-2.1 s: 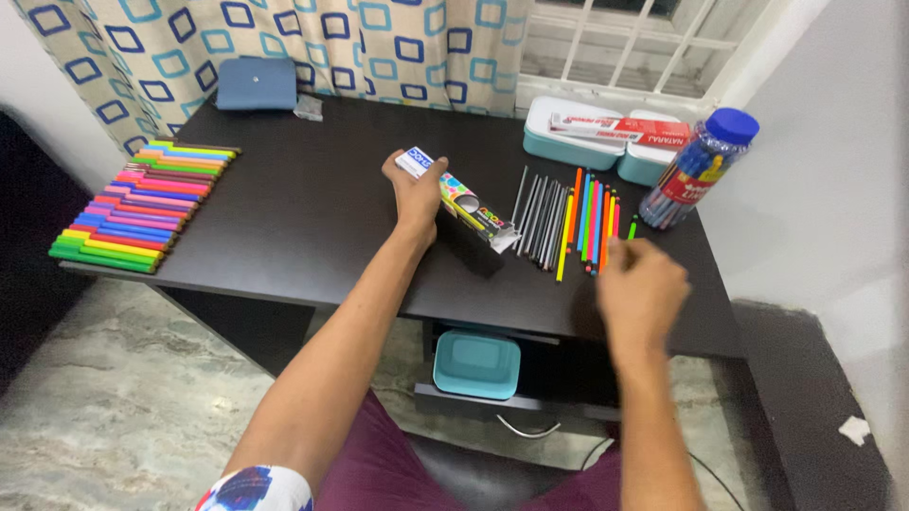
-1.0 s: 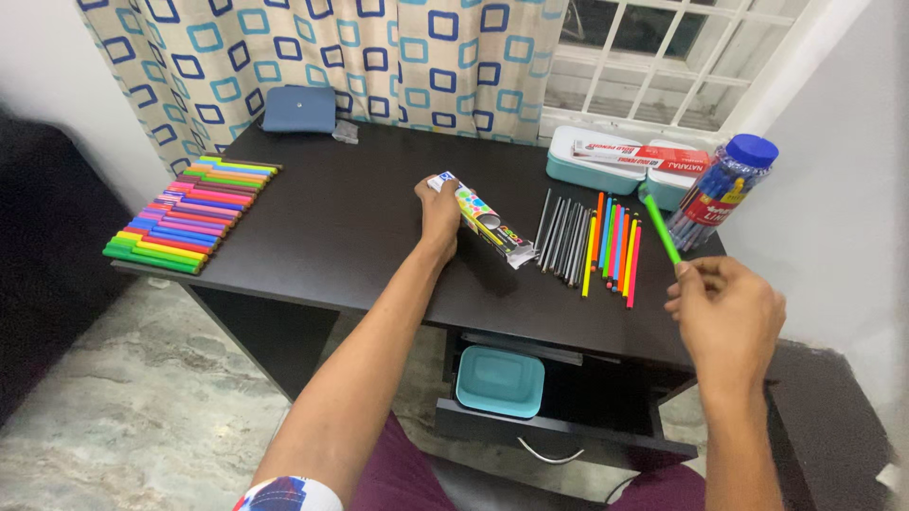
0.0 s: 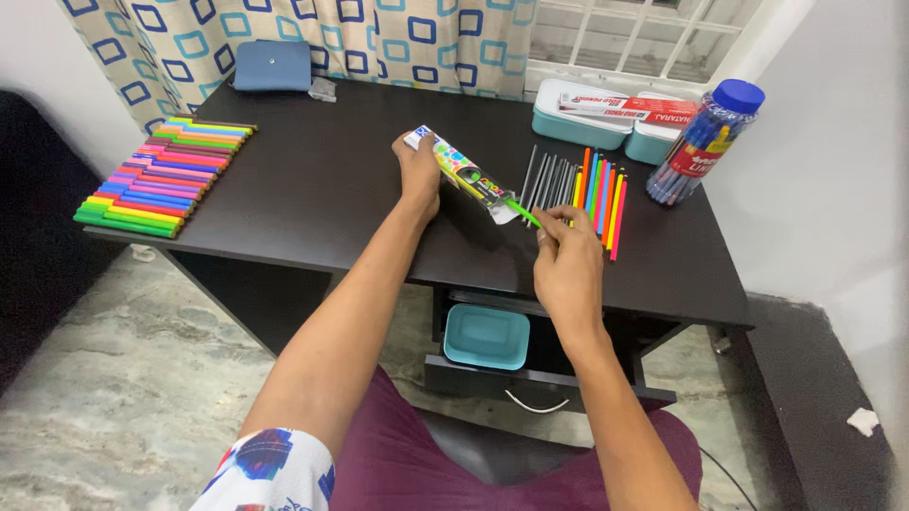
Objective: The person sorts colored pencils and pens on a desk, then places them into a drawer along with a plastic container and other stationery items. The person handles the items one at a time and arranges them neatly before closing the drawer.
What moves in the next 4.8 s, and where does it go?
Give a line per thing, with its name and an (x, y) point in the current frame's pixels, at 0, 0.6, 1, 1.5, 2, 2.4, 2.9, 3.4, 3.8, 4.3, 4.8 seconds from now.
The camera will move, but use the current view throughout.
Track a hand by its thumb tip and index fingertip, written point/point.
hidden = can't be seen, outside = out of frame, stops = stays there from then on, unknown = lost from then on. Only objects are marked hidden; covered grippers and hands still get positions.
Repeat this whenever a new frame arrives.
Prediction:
colorful cardboard pencil box: (462, 173) (459, 180) (449, 185) stops
green pencil: (521, 212) (497, 214) (473, 205) (465, 201) (467, 200) (464, 202) hidden hidden hidden hidden hidden
left hand: (429, 135)/(417, 131) (437, 149)/(436, 147) (431, 154)/(434, 148) (433, 155)/(434, 150) (432, 155)/(434, 151) (431, 156)/(433, 151) (430, 155)/(433, 151) (430, 155)/(433, 149) (431, 155)/(434, 150) (450, 166)/(433, 146) (450, 167)/(432, 147)
right hand: (541, 227)/(534, 209) (522, 232)/(517, 229) (497, 219)/(500, 220) (483, 206)/(492, 214) (489, 214)/(495, 220) (481, 209)/(496, 216) (487, 235)/(473, 220) (482, 240)/(483, 227) (488, 250)/(481, 228) (615, 222)/(628, 222) (620, 239)/(633, 245)

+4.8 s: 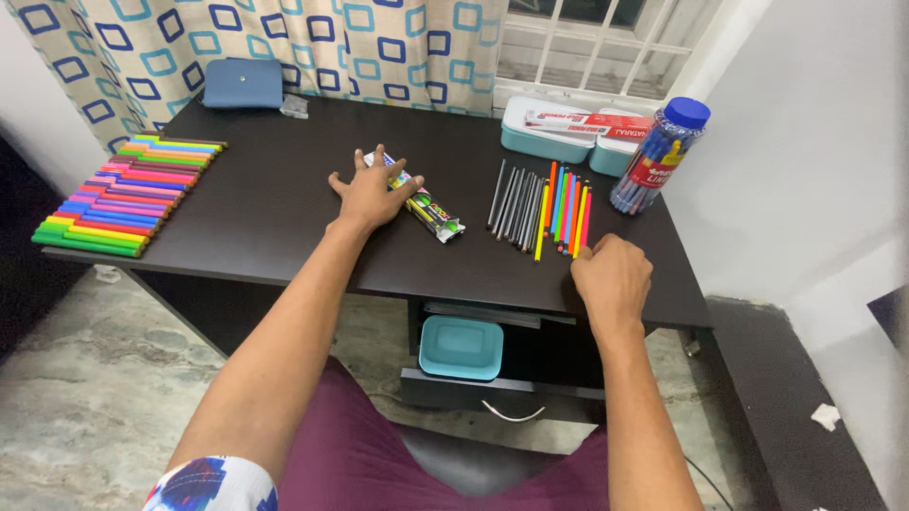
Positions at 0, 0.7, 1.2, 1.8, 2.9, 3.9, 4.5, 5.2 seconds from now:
pink pencil: (585, 224) (594, 211) (470, 268) (440, 224) (432, 212) hidden hidden hidden
right hand: (585, 249)/(599, 255) (624, 249)/(627, 250) (507, 298)/(512, 294) (463, 241)/(464, 238) (450, 224)/(461, 229) (604, 229)/(618, 228) (488, 247)/(492, 235) (453, 246)/(460, 236)

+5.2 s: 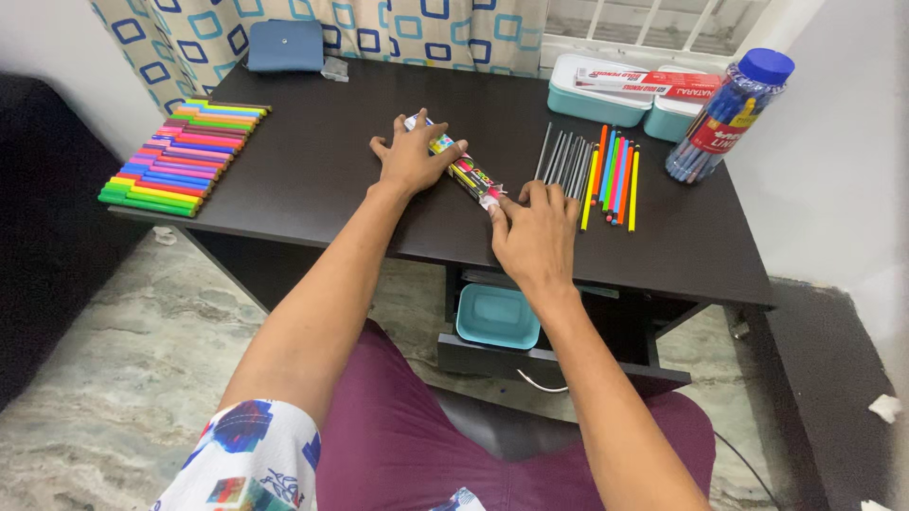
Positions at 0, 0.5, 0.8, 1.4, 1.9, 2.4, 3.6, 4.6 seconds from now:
yellow pencil: (633, 190) (633, 190) (633, 190) (645, 188) (654, 167) (515, 227) (466, 177) hidden
left hand: (464, 150)/(444, 130) (466, 151)/(446, 129) (467, 148)/(447, 128) (461, 138)/(429, 111) (458, 143)/(423, 118) (457, 143)/(420, 118) (417, 143)/(398, 113) (418, 139)/(398, 107)
right hand: (493, 210)/(501, 200) (492, 207)/(503, 194) (626, 198)/(633, 198) (644, 213)/(656, 216) (675, 206)/(677, 218) (543, 247)/(552, 253) (490, 192)/(490, 183) (488, 192)/(492, 190)

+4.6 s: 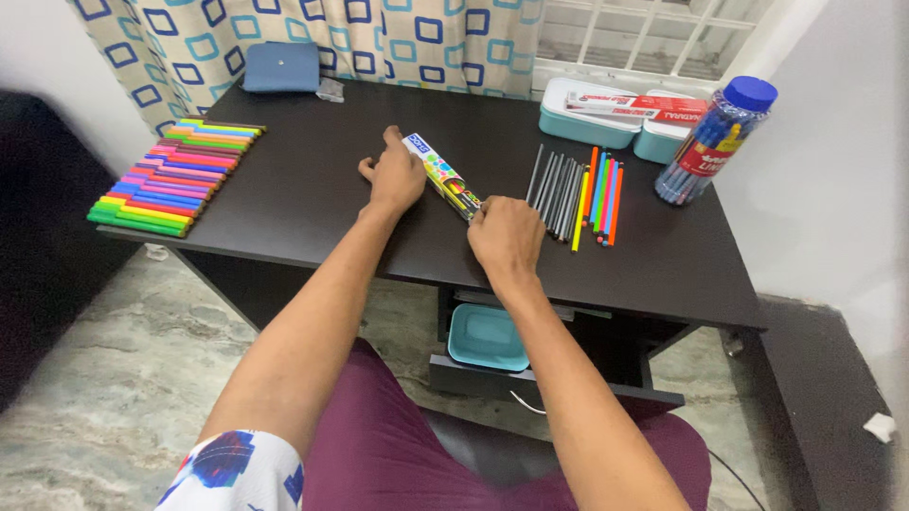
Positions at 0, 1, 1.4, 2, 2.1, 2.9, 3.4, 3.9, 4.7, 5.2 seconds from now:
orange pencil: (616, 206) (616, 206) (616, 206) (624, 207) (633, 208) (517, 261) (486, 224) (468, 199) hidden hidden
blue pencil: (611, 199) (611, 199) (611, 199) (611, 199) (611, 199) (611, 199) (611, 199) (611, 199) (608, 195) (632, 201)
right hand: (481, 213)/(485, 210) (552, 215)/(559, 223) (615, 230)/(627, 236) (625, 234)/(637, 234) (639, 228)/(652, 231) (550, 286)/(557, 281) (508, 242)/(513, 240) (481, 208)/(489, 205) (604, 228)/(618, 230) (651, 222)/(666, 227)

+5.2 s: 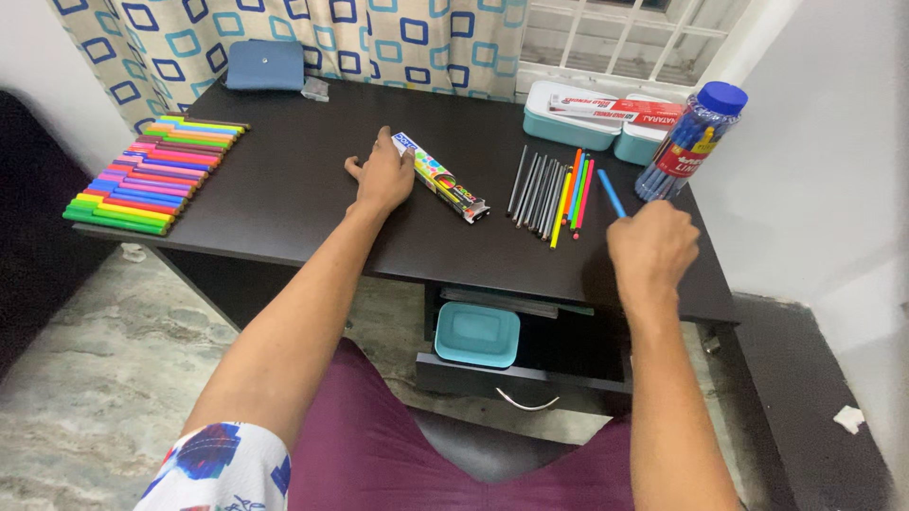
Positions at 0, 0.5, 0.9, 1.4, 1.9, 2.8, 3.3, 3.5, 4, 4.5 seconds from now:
blue pencil: (615, 200) (531, 224) (507, 252) (508, 250) (514, 239) (482, 207) hidden hidden hidden hidden
right hand: (633, 220)/(647, 225) (572, 265)/(574, 259) (548, 284)/(552, 276) (547, 279)/(549, 274) (549, 267)/(554, 263) (479, 213)/(483, 201) (480, 212)/(478, 190) (486, 227)/(482, 176) (590, 212)/(602, 213) (583, 222)/(598, 221)

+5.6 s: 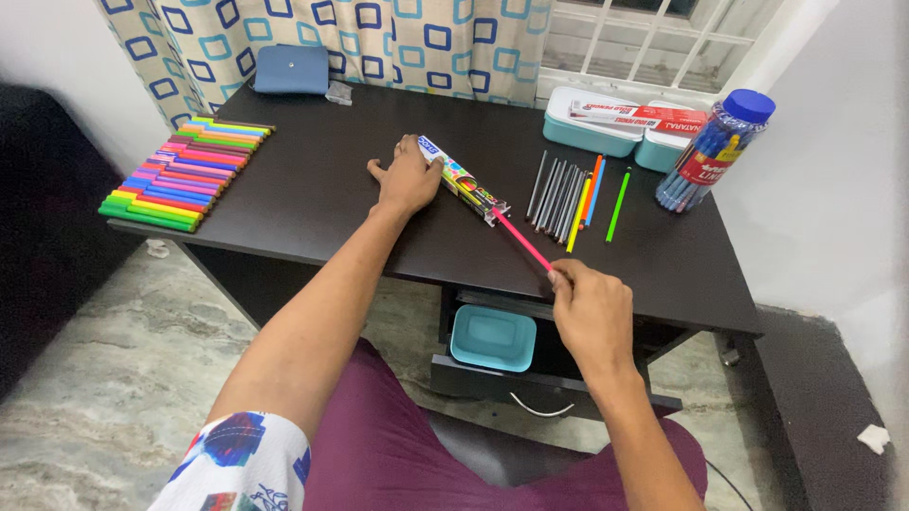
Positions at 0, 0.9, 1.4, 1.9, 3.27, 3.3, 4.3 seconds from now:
pink pencil: (524, 243) (481, 199) (471, 190) hidden hidden hidden hidden
green pencil: (618, 206) (618, 206) (618, 206) (618, 206) (636, 207) (636, 207) (544, 254)
right hand: (553, 271)/(555, 265) (505, 218)/(508, 207) (491, 213)/(505, 190) (499, 209)/(513, 187) (658, 236)/(666, 240) (661, 236)/(668, 241) (585, 287)/(590, 284)

